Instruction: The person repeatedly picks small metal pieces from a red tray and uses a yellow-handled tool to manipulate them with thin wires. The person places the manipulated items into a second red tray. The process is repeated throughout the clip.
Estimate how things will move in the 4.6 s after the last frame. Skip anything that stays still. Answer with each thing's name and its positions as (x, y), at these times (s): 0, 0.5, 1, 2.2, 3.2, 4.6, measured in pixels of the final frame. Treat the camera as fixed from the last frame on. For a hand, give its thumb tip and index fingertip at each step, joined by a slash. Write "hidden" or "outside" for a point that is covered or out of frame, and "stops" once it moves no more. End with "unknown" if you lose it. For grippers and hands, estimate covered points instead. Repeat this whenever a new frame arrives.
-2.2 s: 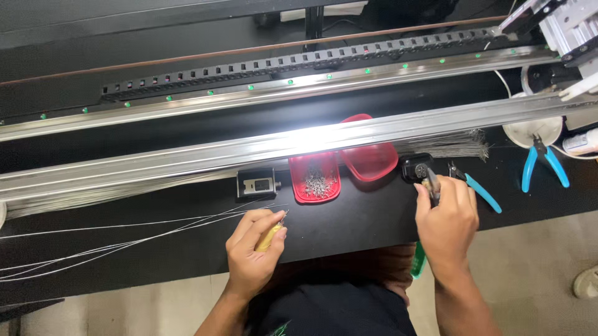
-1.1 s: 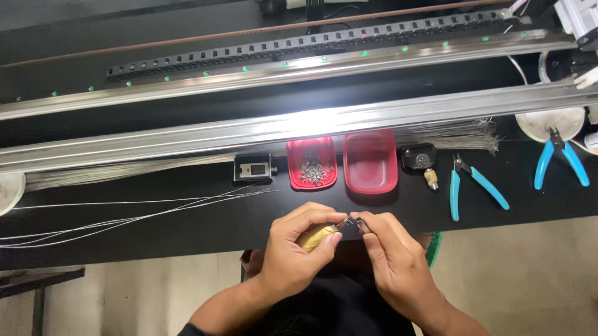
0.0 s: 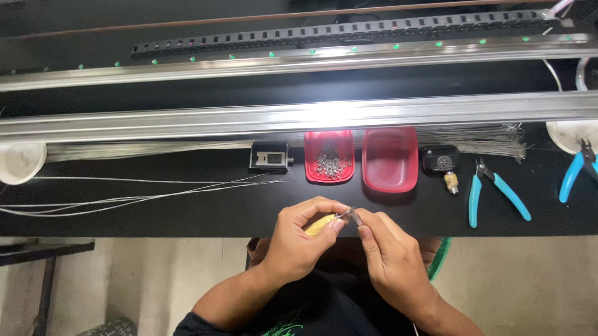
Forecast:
yellow-handled pin tool: (321, 224) (316, 225) (309, 224) (314, 226) (322, 159) (345, 228)
dark-handled flat-nose pliers: (357, 219) (353, 219) (337, 218) (347, 224) (377, 221) (412, 219)
small metal wire coil: (347, 214) (338, 207) (330, 209) (336, 218) hidden hidden
left hand: (339, 222)/(347, 214) (330, 220)/(335, 205) (322, 217)/(328, 210) (330, 227)/(337, 217) (328, 160)/(320, 158) (359, 225)/(374, 204)
right hand: (363, 229)/(350, 216) (358, 229)/(344, 217) (344, 228)/(335, 217) (355, 231)/(346, 235) (385, 228)/(367, 231) (378, 222)/(386, 209)

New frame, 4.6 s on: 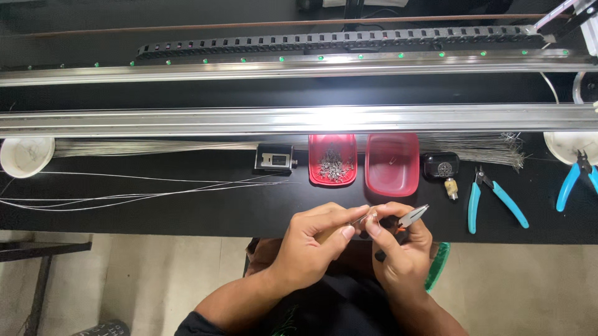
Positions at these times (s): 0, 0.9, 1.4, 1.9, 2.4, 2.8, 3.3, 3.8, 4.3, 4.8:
yellow-handled pin tool: (336, 231) (326, 228) (325, 229) (323, 229) (328, 231) (327, 227) (345, 202) (313, 161) (319, 162) (312, 162)
dark-handled flat-nose pliers: (404, 224) (362, 222) (362, 224) (351, 225) (354, 224) (356, 222) (392, 215) (383, 220) (381, 220) (382, 225)
small metal wire coil: (367, 217) (353, 215) (354, 213) (344, 217) (349, 218) (349, 215) hidden hidden hidden hidden
left hand: (350, 228)/(366, 207) (344, 223)/(355, 213) (341, 223)/(351, 212) (336, 222)/(343, 214) (343, 226)/(348, 215) (342, 223)/(346, 211) (359, 203)/(363, 197) (324, 162)/(317, 157) (322, 164)/(319, 162) (322, 159)/(321, 158)
right hand: (370, 226)/(378, 214) (365, 231)/(353, 216) (366, 233)/(353, 219) (357, 233)/(344, 219) (359, 232)/(349, 230) (363, 229)/(350, 226) (395, 225)/(379, 220) (388, 228)/(371, 227) (381, 231)/(368, 228) (371, 234)/(366, 228)

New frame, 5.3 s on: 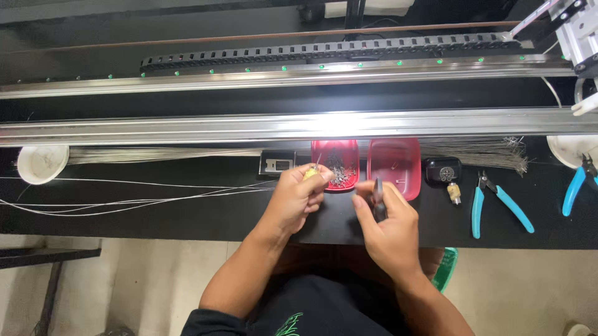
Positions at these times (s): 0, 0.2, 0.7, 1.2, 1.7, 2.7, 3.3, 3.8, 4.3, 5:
yellow-handled pin tool: (310, 174) (313, 179) (322, 203) (325, 221) (325, 221) (317, 219) (315, 219) (314, 220) (319, 219) (322, 220)
dark-handled flat-nose pliers: (378, 198) (368, 179) (377, 187) (385, 201) (387, 204) (352, 211) (352, 211) (344, 216) stops
small metal wire coil: hidden hidden hidden (357, 205) (359, 206) (342, 207) (338, 207) (336, 207) (342, 208) (342, 210)
left hand: (332, 174)/(326, 176) (332, 179)/(333, 179) (346, 201)/(348, 199) (343, 218)/(352, 209) (343, 221)/(352, 210) (334, 214)/(341, 206) (330, 210)/(342, 199) (329, 212)/(336, 205) (335, 215)/(342, 208) (337, 217)/(341, 206)
right hand: (357, 198)/(357, 192) (346, 180)/(345, 173) (359, 193)/(355, 189) (365, 204)/(361, 203) (366, 205)/(360, 205) (356, 220)/(347, 208) (357, 220)/(350, 221) (350, 221)/(339, 212) (353, 224)/(342, 218) (356, 222)/(346, 224)

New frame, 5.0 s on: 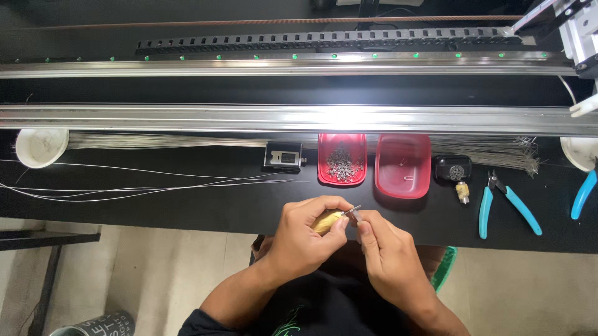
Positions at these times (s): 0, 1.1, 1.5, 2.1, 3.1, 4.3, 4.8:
yellow-handled pin tool: (328, 222) (321, 170) (326, 165) (333, 167) (337, 208) (335, 226) (342, 229)
dark-handled flat-nose pliers: (354, 219) (375, 234) (376, 229) (374, 229) (397, 223) (369, 219) (366, 223)
left hand: (344, 220)/(349, 208) (328, 177)/(327, 157) (332, 164)/(328, 162) (334, 171)/(335, 162) (358, 202)/(358, 206) (354, 221)/(360, 209) (350, 223)/(360, 212)
right hand: (363, 225)/(352, 226) (384, 241)/(363, 243) (379, 238)/(362, 239) (376, 239)/(362, 238) (365, 212)/(369, 208) (376, 228)/(364, 210) (370, 233)/(360, 222)

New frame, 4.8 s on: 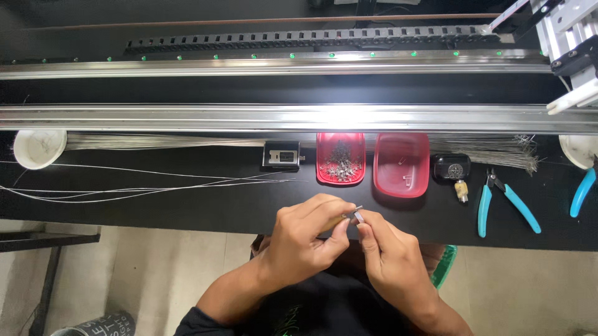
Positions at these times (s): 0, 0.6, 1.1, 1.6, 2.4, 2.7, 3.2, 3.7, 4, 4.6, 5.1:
yellow-handled pin tool: (335, 225) (327, 223) (328, 224) (326, 223) (326, 220) (325, 210) (342, 147) (335, 155) (330, 159) (319, 171) (336, 224)
dark-handled flat-nose pliers: (360, 218) (355, 216) (356, 217) (359, 217) (357, 224) (361, 244) (372, 264) (388, 292) (402, 317) (403, 218) (407, 208)
left hand: (342, 218)/(352, 207) (342, 216)/(347, 205) (343, 219)/(350, 209) (345, 218)/(349, 209) (341, 222)/(351, 213) (344, 211)/(353, 205) (340, 161)/(346, 147) (334, 149)/(335, 151) (329, 149)/(326, 152) (346, 170)/(344, 173) (358, 221)/(361, 203)
right hand: (363, 228)/(354, 218) (360, 228)/(349, 218) (360, 225)/(353, 226) (365, 225)/(350, 224) (361, 232)/(353, 226) (360, 254)/(360, 251) outside outside outside/(393, 335) (374, 210)/(374, 212) (380, 204)/(378, 205)

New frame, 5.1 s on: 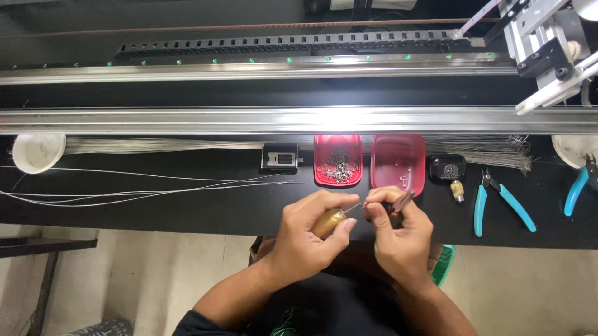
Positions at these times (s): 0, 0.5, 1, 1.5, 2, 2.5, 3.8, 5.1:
yellow-handled pin tool: (330, 222) (330, 223) (328, 222) (325, 225) (318, 226) (323, 229) (319, 220) (328, 160)
dark-handled flat-nose pliers: (397, 207) (401, 211) (380, 213) (356, 217) (355, 220) (349, 222) (351, 220) (365, 242)
small metal wire coil: (363, 204) (362, 209) (352, 208) (349, 210) (339, 211) (343, 214) (341, 210) hidden
left hand: (351, 219)/(354, 202) (348, 220)/(358, 208) (344, 220)/(354, 207) (341, 219)/(349, 207) (336, 219)/(342, 206) (334, 220)/(340, 209) (335, 218)/(341, 207) (324, 166)/(321, 161)
right hand: (372, 203)/(370, 205) (375, 207)/(371, 206) (364, 227)/(369, 191) (360, 227)/(350, 212) (357, 229)/(345, 216) (353, 229)/(342, 219) (355, 225)/(350, 235) (370, 248)/(358, 254)

